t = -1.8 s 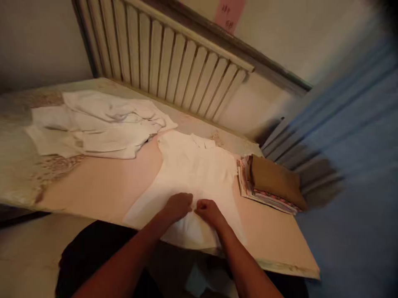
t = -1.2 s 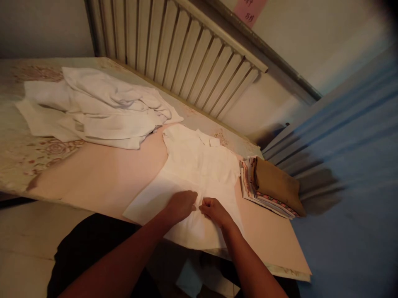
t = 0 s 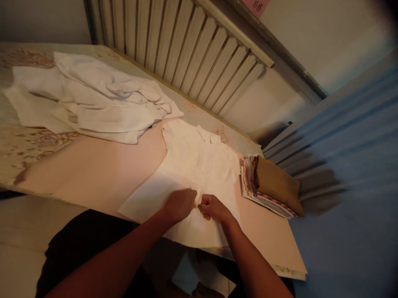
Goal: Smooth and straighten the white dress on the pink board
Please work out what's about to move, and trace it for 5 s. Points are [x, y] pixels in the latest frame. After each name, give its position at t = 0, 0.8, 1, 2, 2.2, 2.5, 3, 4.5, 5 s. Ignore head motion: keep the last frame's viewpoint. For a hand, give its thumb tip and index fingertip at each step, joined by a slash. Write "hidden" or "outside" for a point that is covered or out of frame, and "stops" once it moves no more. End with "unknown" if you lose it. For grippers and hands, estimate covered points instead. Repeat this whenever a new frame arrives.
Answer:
left hand: [192, 203]/[192, 202] [192, 203]/[192, 203] [191, 203]/[192, 203] [189, 195]/[191, 198] stops

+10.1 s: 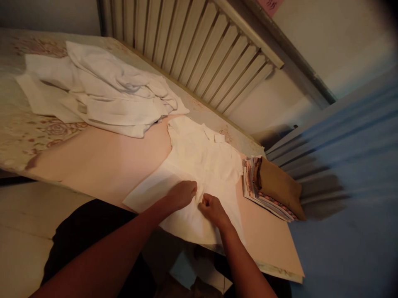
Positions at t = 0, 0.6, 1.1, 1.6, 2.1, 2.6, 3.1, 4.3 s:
right hand: [203, 205]/[207, 207] [203, 207]/[201, 203] [201, 207]/[198, 205] [201, 208]/[197, 206] [206, 188]/[202, 185] [204, 186]/[202, 186] [204, 185]/[202, 186] [205, 171]/[204, 173]

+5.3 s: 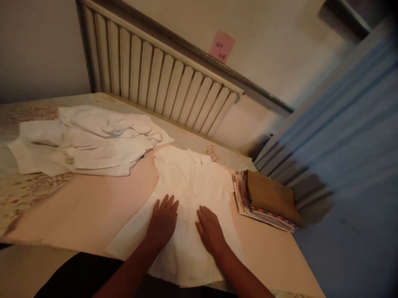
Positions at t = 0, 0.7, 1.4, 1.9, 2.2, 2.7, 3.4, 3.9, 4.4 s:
right hand: [200, 222]/[197, 211] [216, 234]/[211, 220] stops

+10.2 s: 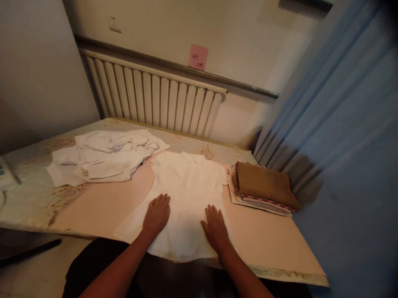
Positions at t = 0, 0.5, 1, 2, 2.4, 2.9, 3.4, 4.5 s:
left hand: [168, 206]/[171, 197] [168, 206]/[171, 198] [168, 206]/[171, 197] [167, 206]/[170, 198] [168, 205]/[171, 197] [188, 212]/[191, 200] stops

